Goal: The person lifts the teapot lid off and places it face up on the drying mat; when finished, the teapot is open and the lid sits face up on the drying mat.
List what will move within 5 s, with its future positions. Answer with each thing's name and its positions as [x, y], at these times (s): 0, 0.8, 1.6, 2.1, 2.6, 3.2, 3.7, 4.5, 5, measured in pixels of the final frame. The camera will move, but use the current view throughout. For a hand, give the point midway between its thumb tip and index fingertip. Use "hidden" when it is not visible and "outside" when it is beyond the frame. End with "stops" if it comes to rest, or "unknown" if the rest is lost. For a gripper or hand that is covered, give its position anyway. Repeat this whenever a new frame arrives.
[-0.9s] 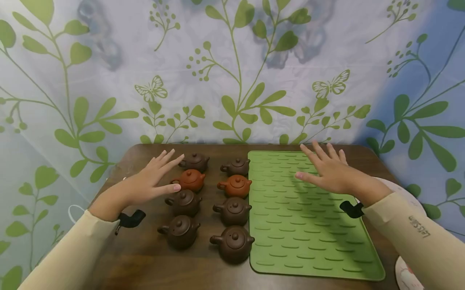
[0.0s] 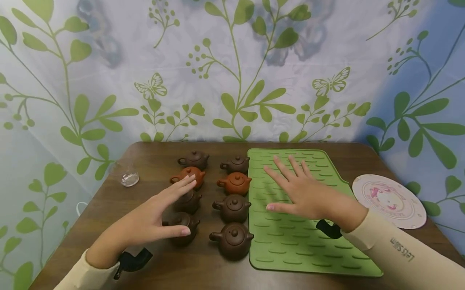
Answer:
dark brown teapot lid: [234, 235] [234, 235] [234, 235] [234, 235] [230, 237] [231, 237] [232, 233] [235, 213] [236, 203]
left hand: [194, 207] [222, 237] stops
right hand: [269, 186] [244, 226] [235, 235] [234, 236] [234, 235] [234, 234] [234, 231] [236, 211] [239, 199]

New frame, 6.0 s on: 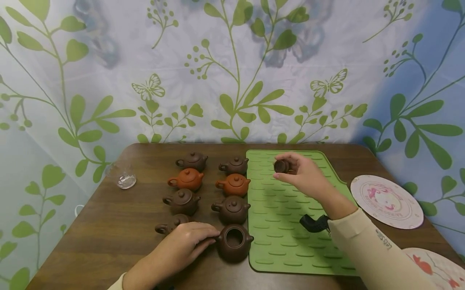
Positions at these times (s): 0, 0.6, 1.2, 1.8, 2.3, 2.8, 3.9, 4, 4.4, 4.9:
dark brown teapot lid: [280, 167] [285, 174] [279, 181] [279, 182] [279, 183] [278, 183] hidden hidden hidden [280, 183]
right hand: [278, 167] [283, 175] [278, 182] [278, 181] [280, 180] [283, 177] [269, 173] [264, 174] [247, 179] [233, 191]

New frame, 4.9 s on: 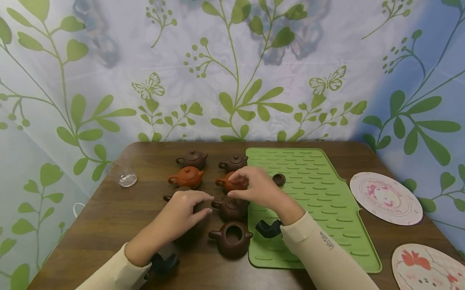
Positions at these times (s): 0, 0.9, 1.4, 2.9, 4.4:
dark brown teapot lid: [233, 203] [233, 202] [233, 201] [234, 196] [248, 170]
right hand: [232, 189] [233, 204] [234, 202] [237, 195] [246, 171]

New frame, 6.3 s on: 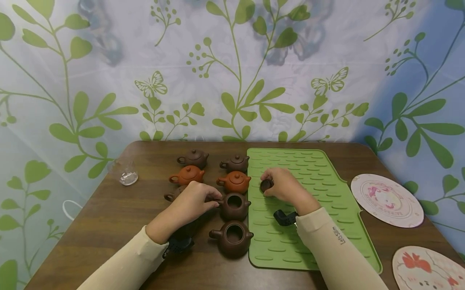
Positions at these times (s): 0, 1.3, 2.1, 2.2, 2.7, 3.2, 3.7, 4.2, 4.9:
left hand: [223, 203] [224, 203] [220, 183] [220, 181] [224, 177] stops
right hand: [266, 188] [259, 182] [244, 178] [242, 177] [239, 174] [237, 175] [236, 176] [238, 175] [236, 163]

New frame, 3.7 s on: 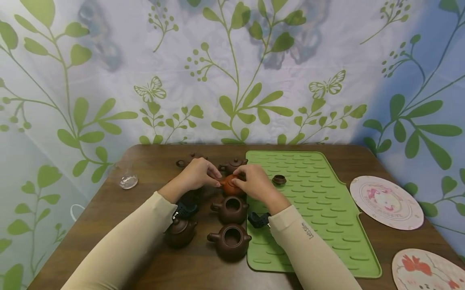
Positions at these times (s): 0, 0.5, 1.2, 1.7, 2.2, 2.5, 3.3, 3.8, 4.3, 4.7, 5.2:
orange-red teapot lid: [232, 181] [233, 180] [235, 173] [241, 166] [265, 167] [283, 182] [278, 193] stops
right hand: [235, 179] [236, 178] [234, 166] [238, 164] [262, 167] [280, 184] [278, 198] [282, 194] [282, 189] [276, 186] [271, 186]

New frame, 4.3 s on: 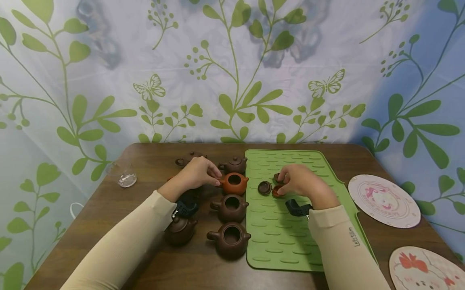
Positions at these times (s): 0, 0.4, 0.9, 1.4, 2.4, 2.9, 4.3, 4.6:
dark brown teapot lid: [235, 161] [235, 161] [235, 161] [235, 161] [234, 160] [235, 160] [244, 157] [257, 163]
left hand: [223, 182] [223, 182] [222, 176] [223, 162] [227, 166] stops
right hand: [282, 188] [276, 185] [270, 185] [257, 180] [237, 155] [235, 158] [243, 157] [256, 165]

